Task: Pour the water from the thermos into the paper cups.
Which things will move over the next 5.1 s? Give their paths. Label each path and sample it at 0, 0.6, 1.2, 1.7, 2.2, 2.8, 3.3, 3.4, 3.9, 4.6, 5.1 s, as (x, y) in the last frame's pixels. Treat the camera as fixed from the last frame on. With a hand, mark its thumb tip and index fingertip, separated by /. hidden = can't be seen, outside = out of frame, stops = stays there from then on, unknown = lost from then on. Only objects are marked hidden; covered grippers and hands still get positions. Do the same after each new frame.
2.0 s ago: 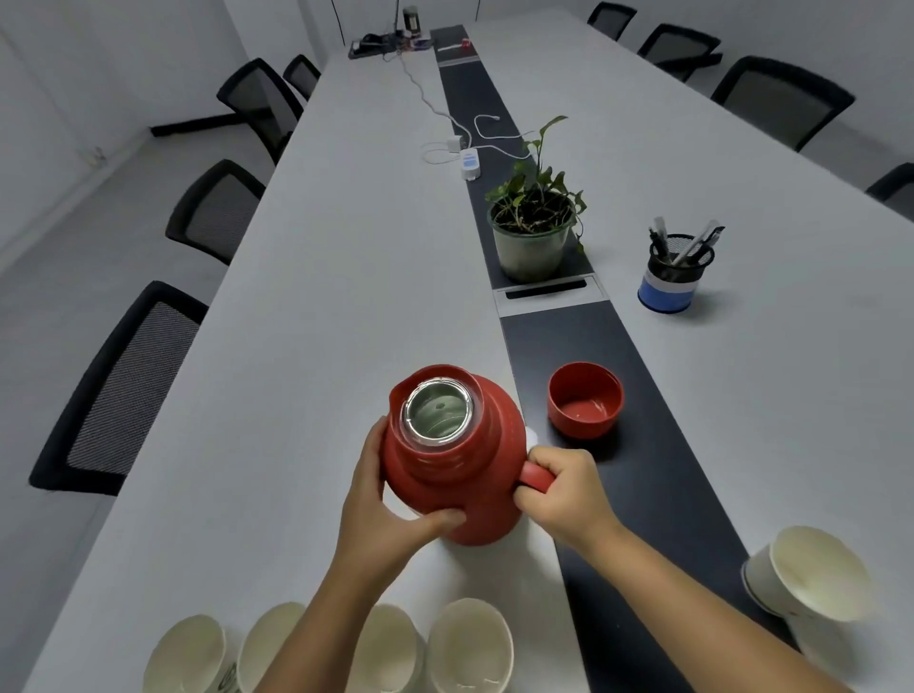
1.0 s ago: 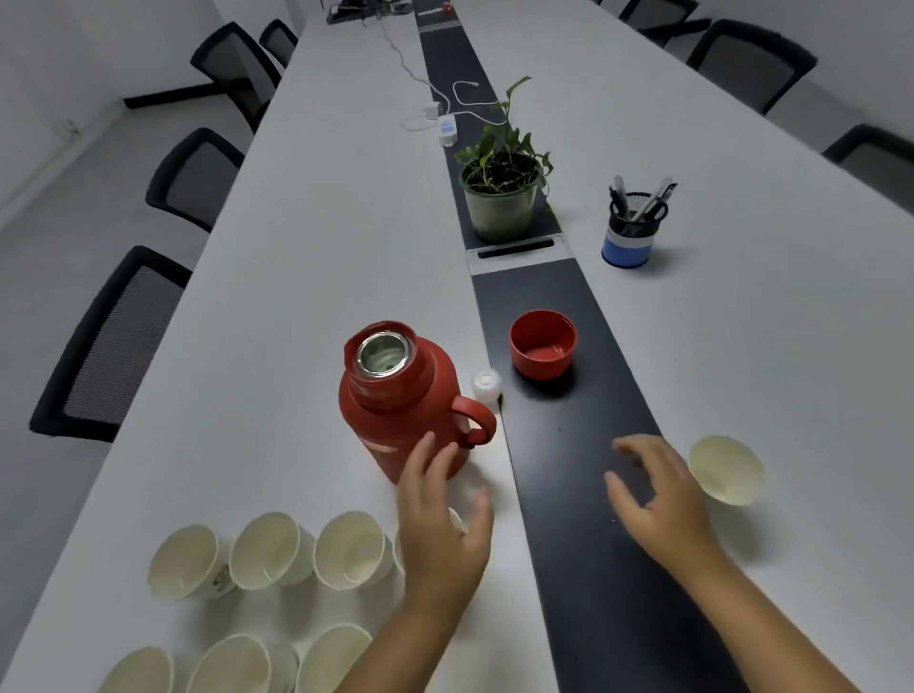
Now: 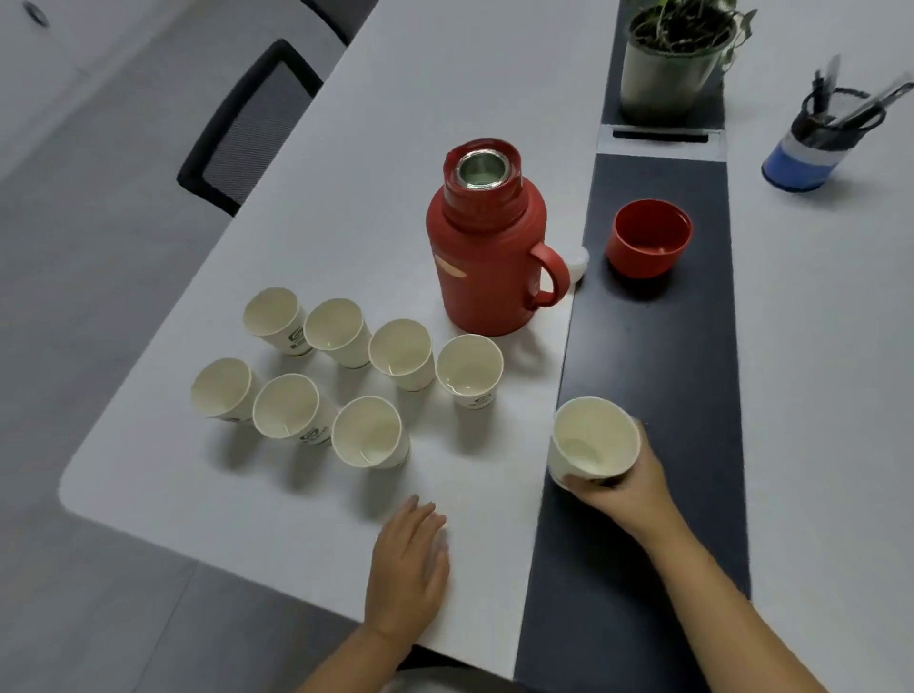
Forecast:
red thermos: (487, 243) (487, 243) (487, 243) (487, 242) (508, 202) (614, 439) (577, 634) (570, 642) (545, 640) (554, 616) (548, 610)
white paper cup: (593, 443) (465, 452) (457, 454) stops
left hand: (445, 527)/(441, 528) (383, 569)/(381, 534) (421, 390)/(406, 337) (472, 280)/(459, 192) (497, 248)/(475, 140) (579, 504)/(551, 364) (540, 650)/(525, 509) (533, 648)/(521, 517) (497, 618)/(507, 529) (501, 578)/(510, 520) (493, 567)/(506, 518)
right hand: (560, 487)/(593, 423) (436, 488)/(459, 428) (532, 402)/(543, 365) (537, 297)/(540, 296) (569, 252)/(575, 258) (690, 416)/(698, 410) (601, 572)/(591, 586) (587, 578)/(579, 595) (543, 538)/(539, 552) (524, 500)/(534, 504) (518, 489)/(526, 497)

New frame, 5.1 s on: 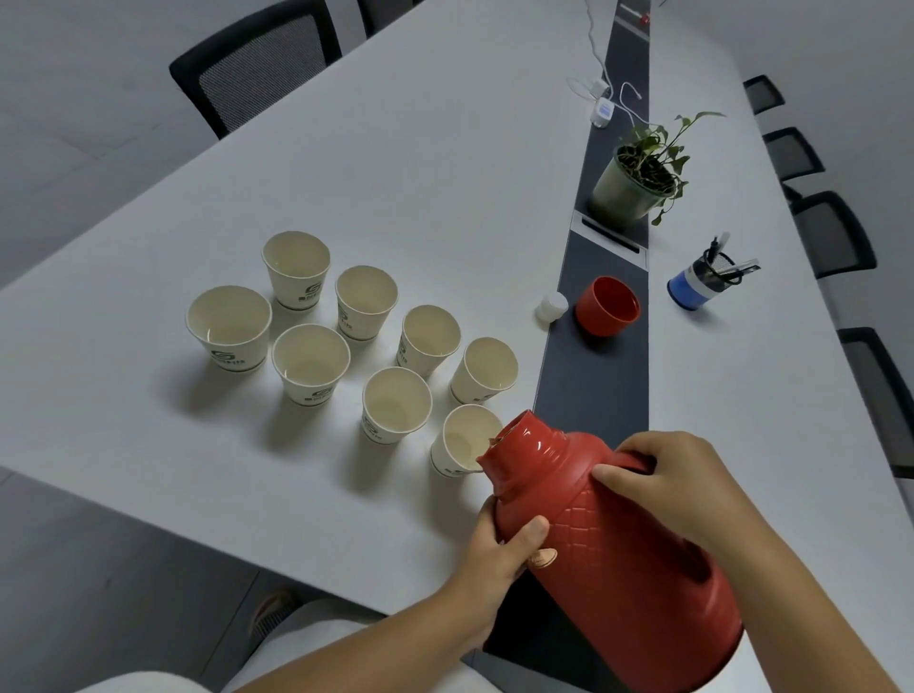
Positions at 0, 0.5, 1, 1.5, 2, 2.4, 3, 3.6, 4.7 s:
red thermos: (614, 553) (612, 556) (612, 556) (611, 552) (613, 553) (612, 555) (615, 541) (670, 358) (517, 227)
left hand: (558, 523)/(540, 493) (546, 527)/(540, 495) (561, 523)/(537, 491) (542, 523)/(537, 495) (543, 526)/(539, 500) (542, 526)/(538, 500) (577, 558)/(541, 470) (656, 401)/(648, 298) (518, 255)/(494, 193)
right hand: (587, 462)/(600, 467) (584, 457)/(599, 466) (583, 453)/(597, 462) (582, 448)/(598, 457) (578, 444)/(596, 456) (578, 446)/(594, 455) (645, 518)/(651, 511) (679, 418)/(701, 409) (538, 265)/(554, 256)

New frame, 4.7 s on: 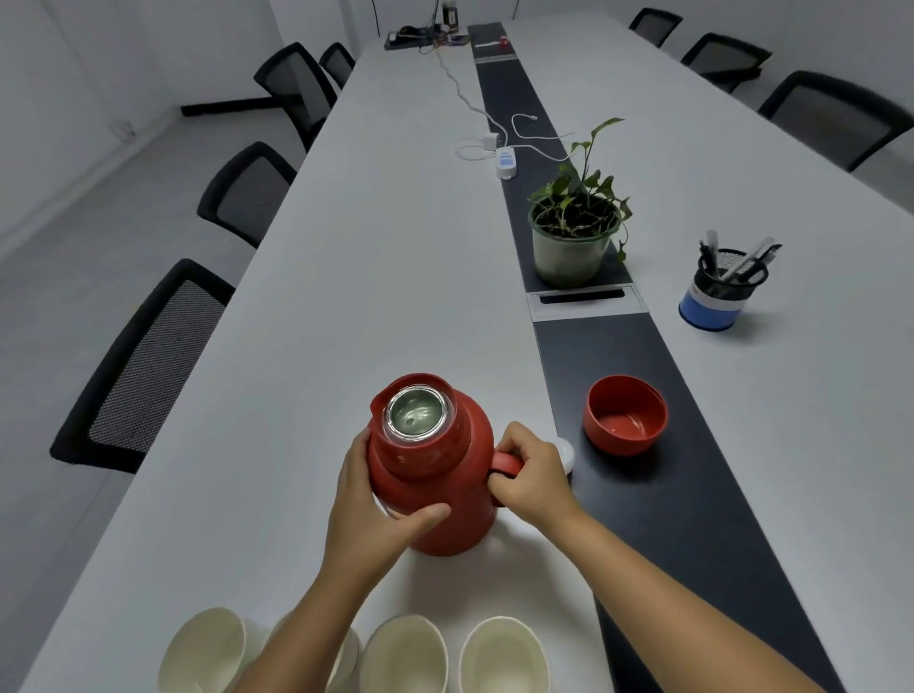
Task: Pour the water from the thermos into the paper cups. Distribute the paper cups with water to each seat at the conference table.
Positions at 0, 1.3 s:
red thermos: (434, 464) (428, 483)
left hand: (450, 516)/(391, 423) outside
right hand: (494, 475)/(503, 465) outside

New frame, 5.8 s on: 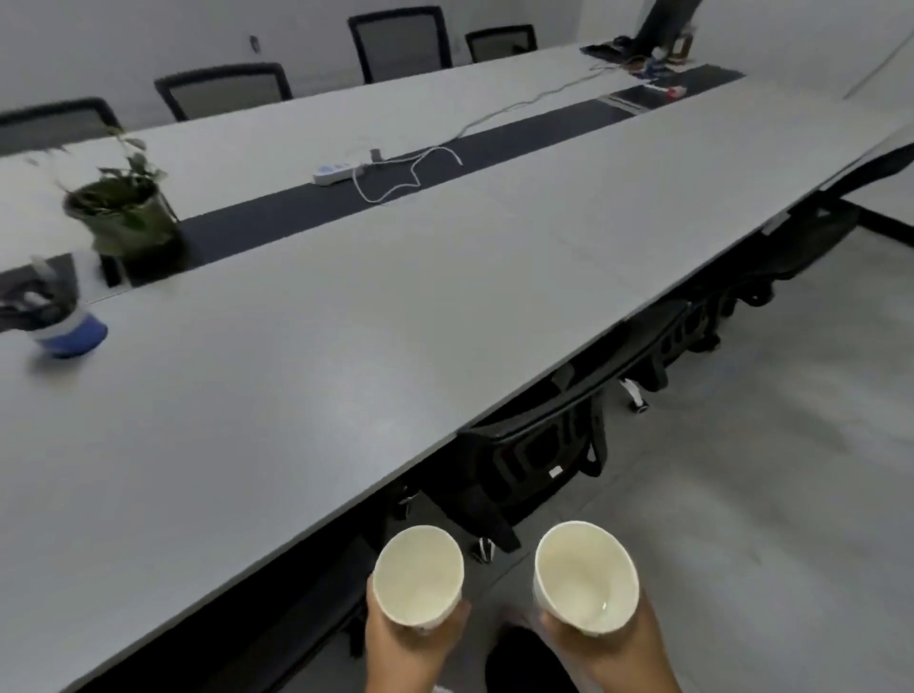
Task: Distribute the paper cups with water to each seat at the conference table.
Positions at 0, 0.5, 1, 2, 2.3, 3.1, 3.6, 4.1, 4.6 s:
white paper cup: (586, 579) (350, 327) (228, 314) (381, 235) (404, 237) (406, 237) hidden hidden hidden
white paper cup: hidden (200, 443) (8, 420) (24, 415) (24, 415) (24, 415) (24, 415) hidden hidden
right hand: (541, 631)/(574, 541) (354, 401)/(368, 343) (263, 380)/(270, 328) (386, 275)/(408, 247) (407, 276)/(429, 249) (386, 325)/(376, 299) outside outside unknown

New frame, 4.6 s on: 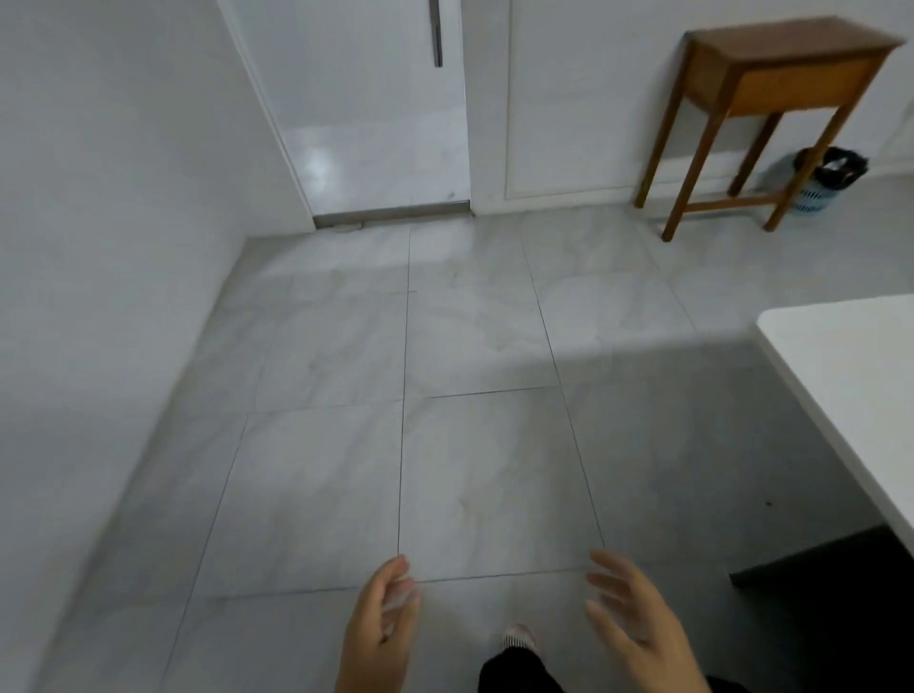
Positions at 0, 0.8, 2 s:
left hand: (414, 601)/(411, 567) (533, 240)/(539, 231) outside
right hand: (581, 615)/(583, 564) (611, 266)/(628, 246) outside

